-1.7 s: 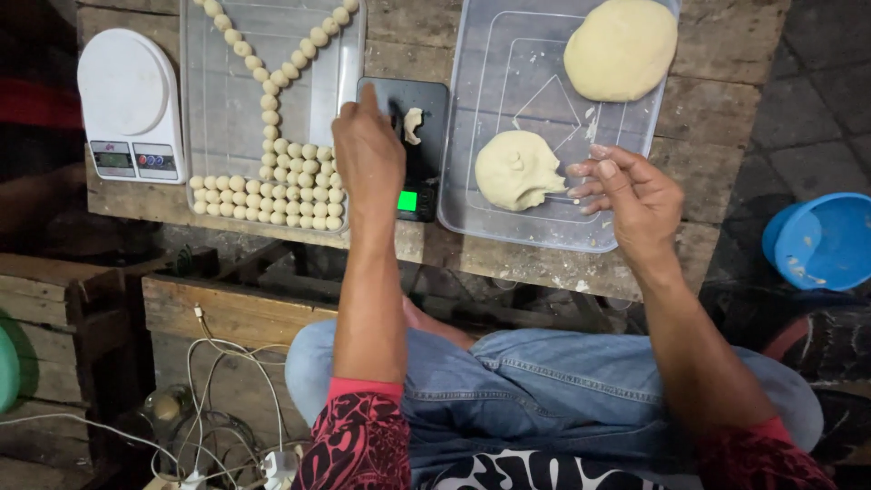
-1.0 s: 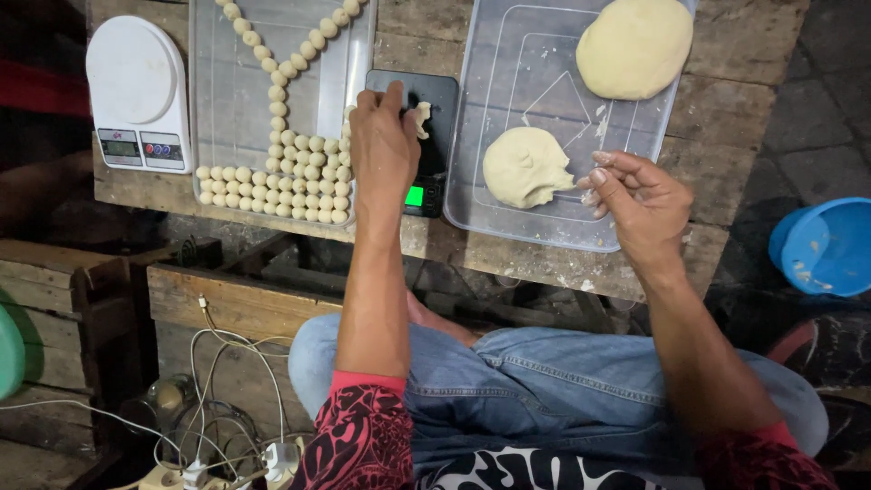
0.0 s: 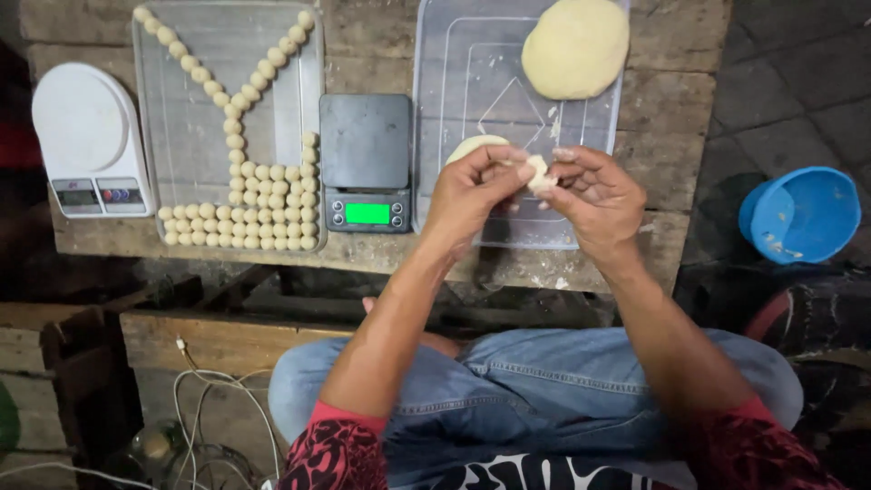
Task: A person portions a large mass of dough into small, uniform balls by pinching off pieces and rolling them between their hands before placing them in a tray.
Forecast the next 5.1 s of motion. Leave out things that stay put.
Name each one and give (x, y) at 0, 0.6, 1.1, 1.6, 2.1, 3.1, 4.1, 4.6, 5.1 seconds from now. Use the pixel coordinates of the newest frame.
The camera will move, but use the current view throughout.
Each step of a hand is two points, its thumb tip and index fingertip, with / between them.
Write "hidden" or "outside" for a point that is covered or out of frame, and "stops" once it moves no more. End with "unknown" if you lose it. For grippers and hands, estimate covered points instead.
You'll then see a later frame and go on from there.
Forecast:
left hand: (527, 171)/(521, 154) (530, 177)/(527, 163) (532, 181)/(527, 167) (531, 178)/(526, 165) (530, 176)/(526, 172) (519, 180)/(526, 179) (529, 217)/(564, 196) (508, 386)/(537, 376) (512, 439)/(542, 445)
right hand: (543, 187)/(560, 154) (537, 189)/(548, 169) (546, 176)/(549, 165) (545, 181)/(549, 160) (541, 178)/(553, 159) (547, 187)/(551, 169) (522, 325)/(532, 239) outside/(499, 482) outside

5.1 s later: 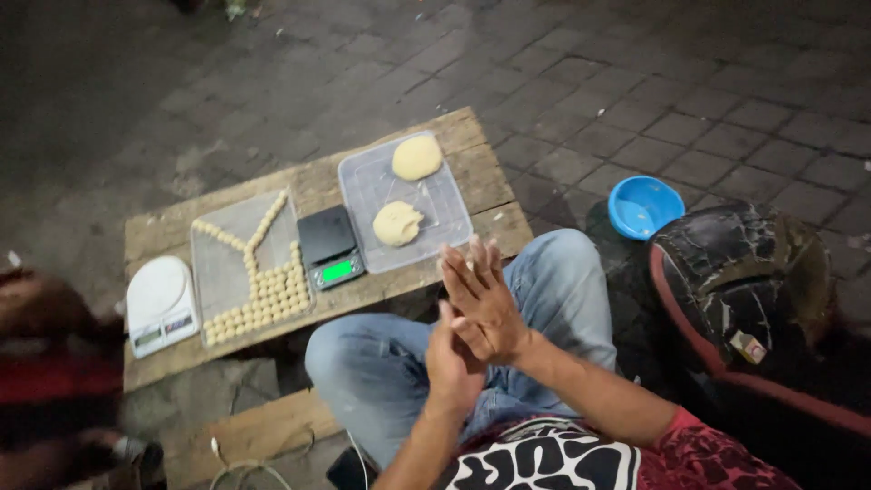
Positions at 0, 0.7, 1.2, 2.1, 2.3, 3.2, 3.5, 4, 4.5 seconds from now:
small dough piece: hidden hidden hidden hidden hidden hidden (438, 220) (448, 241) (434, 223)
left hand: (456, 322)/(472, 317) (448, 305)/(465, 284) (408, 275)/(403, 270) (310, 243)/(311, 240) (309, 246)/(305, 237) (424, 248)/(413, 215) (424, 246)/(421, 216) (422, 249)/(418, 216) (439, 235)/(432, 224)
right hand: (446, 331)/(434, 273) (443, 334)/(427, 271) (452, 282)/(451, 241) (473, 286)/(466, 271) (472, 287)/(466, 274) (433, 223)/(439, 215) (439, 226)/(446, 219) (453, 240)/(457, 234) (465, 208)/(455, 216)

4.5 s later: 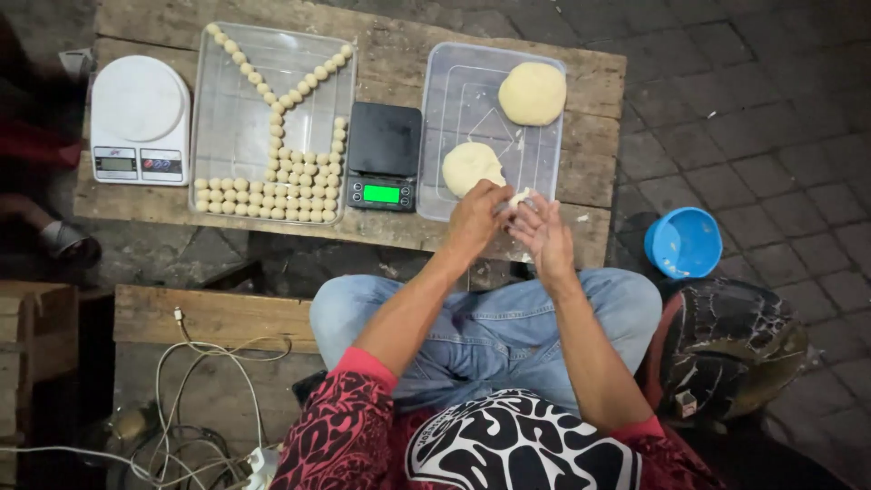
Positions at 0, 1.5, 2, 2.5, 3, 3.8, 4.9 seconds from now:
small dough piece: (519, 199) (392, 141) (394, 140) (523, 208) (545, 233) (542, 225) (539, 224)
left hand: (515, 214)/(512, 197) (369, 109)/(357, 115) (389, 144)/(378, 128) (518, 208)/(517, 200) (542, 222)/(540, 224) (538, 228)/(538, 217) (526, 197)/(546, 210)
right hand: (563, 202)/(534, 193) (517, 266)/(522, 259) (519, 257)/(518, 270) (530, 229)/(543, 216) (549, 235)/(566, 211) (546, 235)/(558, 224) (549, 220)/(564, 189)

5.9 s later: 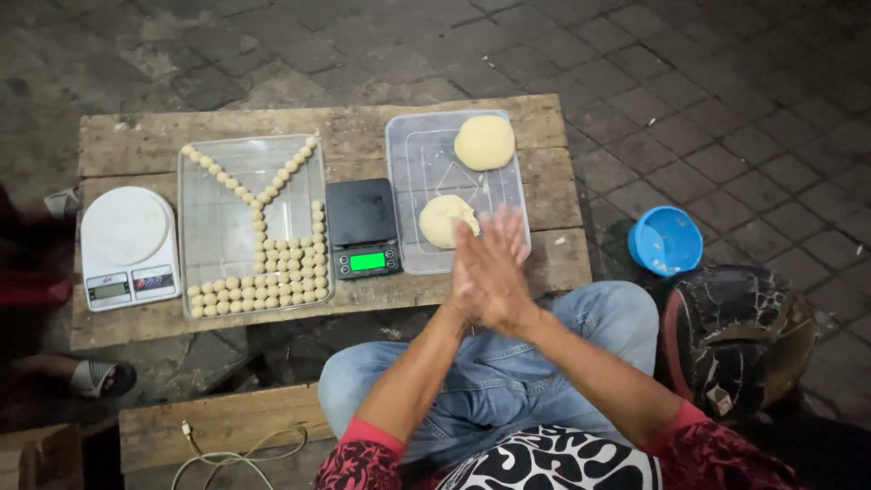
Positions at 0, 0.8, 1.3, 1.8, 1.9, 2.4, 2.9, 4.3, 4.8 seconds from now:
small dough piece: hidden hidden hidden hidden hidden (370, 173) hidden (311, 193) (311, 193)
left hand: (464, 224)/(507, 217) (479, 254)/(507, 212) (473, 219)/(496, 209) (501, 237)/(508, 222) (500, 235)/(507, 219) (383, 180)/(378, 165) (305, 190)/(304, 176) (450, 245)/(461, 211) (448, 244)/(463, 220)
right hand: (466, 272)/(462, 229) (476, 257)/(469, 206) (479, 246)/(473, 195) (467, 269)/(456, 214) (480, 233)/(475, 180) (476, 356)/(472, 319) (471, 347)/(467, 321) (464, 245)/(467, 219) (464, 252)/(468, 240)

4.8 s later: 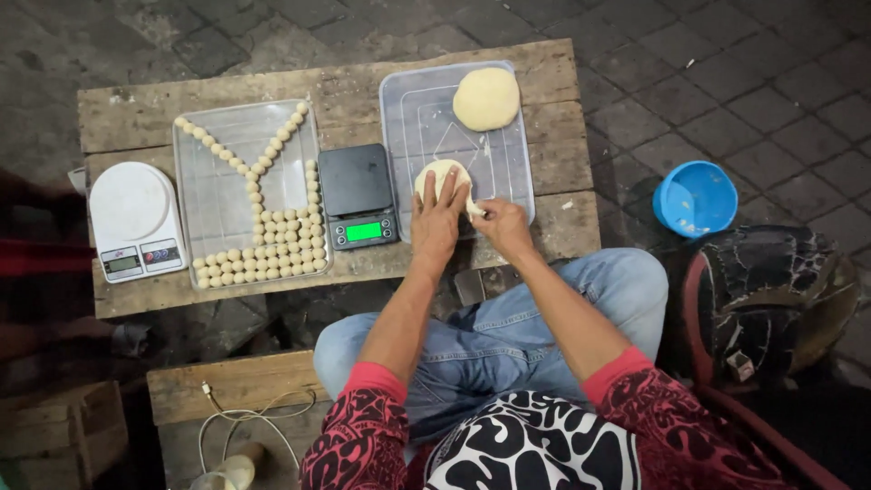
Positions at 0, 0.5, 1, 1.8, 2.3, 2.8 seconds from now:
small dough piece: (475, 208) (485, 242) (513, 247) (435, 201) (383, 179) (378, 179)
left hand: (452, 212)/(467, 186) (454, 219)/(470, 188) (506, 277)/(516, 245) (436, 202)/(426, 200) (384, 192)/(371, 167) (442, 227)/(432, 200)
right hand: (471, 219)/(476, 207) (486, 251)/(484, 236) (512, 250)/(504, 244) (542, 262)/(539, 256) (538, 257)/(533, 253) (497, 223)/(508, 205)

